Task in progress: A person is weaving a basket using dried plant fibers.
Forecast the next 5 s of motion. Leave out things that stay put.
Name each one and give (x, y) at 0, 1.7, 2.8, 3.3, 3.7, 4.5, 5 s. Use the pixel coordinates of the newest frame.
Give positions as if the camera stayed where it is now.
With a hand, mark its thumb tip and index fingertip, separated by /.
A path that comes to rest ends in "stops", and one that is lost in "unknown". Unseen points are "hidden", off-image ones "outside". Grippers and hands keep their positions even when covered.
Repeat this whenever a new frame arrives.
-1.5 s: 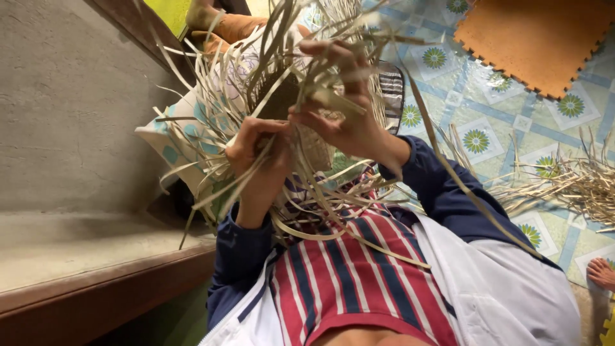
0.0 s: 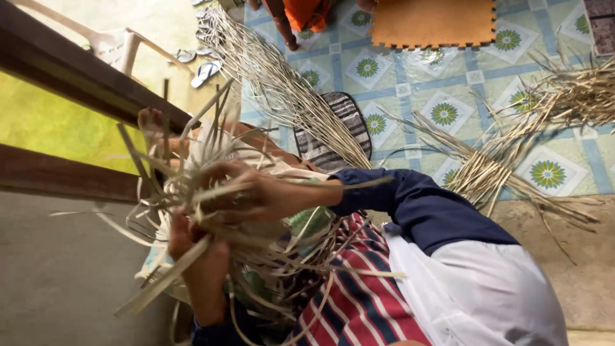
partly woven straw basket: (219, 204) (216, 217) (200, 232) (194, 221) (191, 218) (197, 218) (198, 222)
right hand: (225, 217)/(201, 207) (272, 265)/(276, 260) (247, 257)/(228, 241) (222, 230)/(212, 228) (248, 222)/(240, 220) (229, 232)/(214, 235) (213, 225)/(202, 208)

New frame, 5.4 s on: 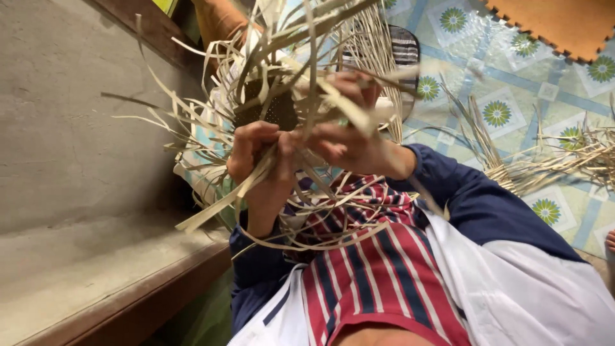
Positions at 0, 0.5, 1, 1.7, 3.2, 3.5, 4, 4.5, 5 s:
partly woven straw basket: (281, 111) (285, 120) (292, 119) (308, 142) hidden hidden (307, 103) (286, 94) (277, 100)
left hand: (286, 135)/(277, 130) (285, 139)/(271, 140) (272, 140)/(276, 139) (299, 168)/(301, 155) unknown
right hand: (305, 135)/(301, 122) (300, 150)/(303, 145) (306, 130)/(304, 117) (315, 94)/(311, 95) (527, 38)/outside (452, 67)/(447, 38) (398, 107)/(394, 71) (323, 124)/(327, 98) (342, 110)/(334, 100)

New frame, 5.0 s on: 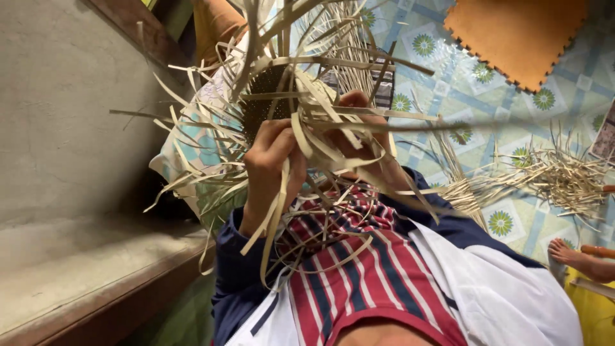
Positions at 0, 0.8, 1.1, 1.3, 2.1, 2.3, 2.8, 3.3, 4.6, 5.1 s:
partly woven straw basket: (286, 108) (286, 109) (287, 105) (274, 47) (273, 121) (270, 122) (267, 118) (270, 122) stops
left hand: (299, 132)/(311, 133) (291, 124)/(290, 136) (276, 88)/(264, 81) outside (272, 143)/(268, 127) (278, 147)/(264, 126) (274, 139)/(265, 130) (274, 136)/(254, 127) (268, 137)/(248, 128) (273, 141)/(256, 132)
right hand: (347, 122)/(338, 112) (316, 125)/(324, 115) (372, 42)/outside (315, 98)/(324, 22) (284, 131)/(282, 127) (267, 122)/(286, 127) (276, 134)/(277, 123) (283, 149)/(295, 150) (505, 77)/(500, 62) (284, 140)/(294, 131)

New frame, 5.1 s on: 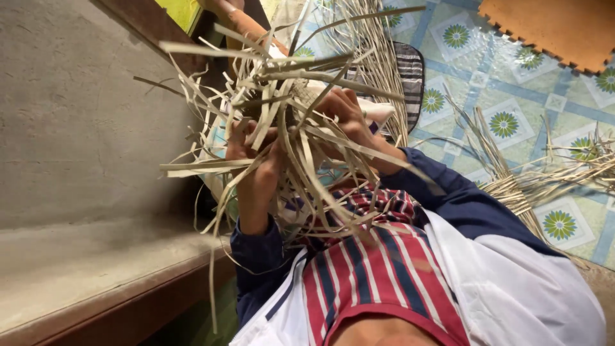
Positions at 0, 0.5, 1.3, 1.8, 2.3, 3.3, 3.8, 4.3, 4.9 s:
partly woven straw basket: (286, 117) (287, 120) (289, 121) (289, 121) (291, 123) (279, 136) (286, 132) (287, 126) (280, 129)
left hand: (286, 138)/(270, 130) (297, 140)/(277, 137) (295, 140)/(295, 134) (299, 137)/(295, 142) (308, 141)/(307, 149) (295, 155)/(285, 153) (293, 145)/(293, 153) (290, 144)/(283, 155) (287, 142)/(278, 154)
right hand: (298, 136)/(308, 128) (308, 138)/(307, 110) (312, 136)/(316, 139) (314, 147)/(313, 144) (320, 143)/(319, 134) (303, 180)/(291, 172) (295, 140)/(296, 138) (296, 147)/(311, 153) (301, 147)/(304, 147)

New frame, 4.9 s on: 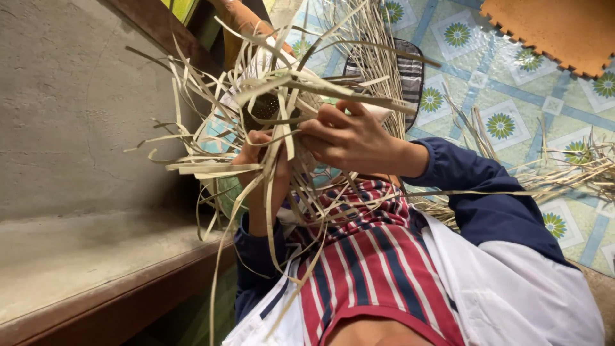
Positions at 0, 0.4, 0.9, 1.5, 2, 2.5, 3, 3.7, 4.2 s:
left hand: (290, 134)/(280, 146) (297, 137)/(290, 146) (305, 143)/(305, 146) (307, 145)/(308, 145) (308, 143)/(303, 136) (298, 145)/(293, 141) (284, 138)/(275, 141) (268, 148)/(258, 149) (232, 190)/(223, 189)
right hand: (304, 140)/(308, 139) (311, 132)/(313, 127) (420, 127)/(399, 110) (319, 135)/(318, 136) (312, 137)/(322, 135) (298, 133)/(295, 124) (299, 145)/(306, 142) (302, 128)/(307, 130) (315, 128)/(300, 117)

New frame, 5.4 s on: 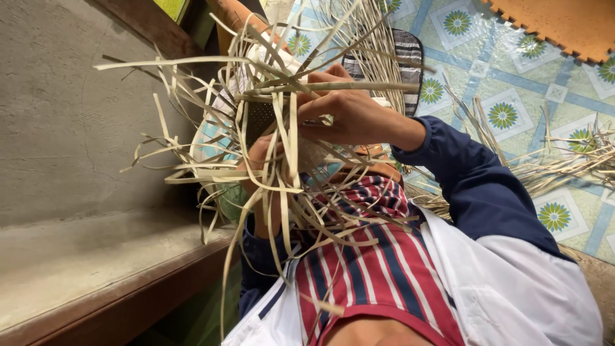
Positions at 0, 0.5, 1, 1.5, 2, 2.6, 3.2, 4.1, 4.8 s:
partly woven straw basket: (283, 127) (282, 126) (289, 131) (302, 94) (300, 117) (296, 119) (300, 122) (307, 120) (301, 115)
left hand: (285, 146)/(269, 142) (252, 160)/(275, 149) (293, 142)/(282, 139) (288, 113)/(275, 105) (278, 121)/(266, 113) (162, 293)/(136, 310) (301, 131)/(294, 137) (300, 135)/(299, 140) (289, 133)/(291, 140)
right hand: (297, 138)/(290, 131) (297, 147)/(306, 148) (304, 138)/(304, 137) (300, 82)/(301, 73) (303, 129)/(293, 121) (298, 131)/(294, 125) (296, 125)/(312, 120) (301, 130)/(312, 127) (296, 138)/(300, 140)

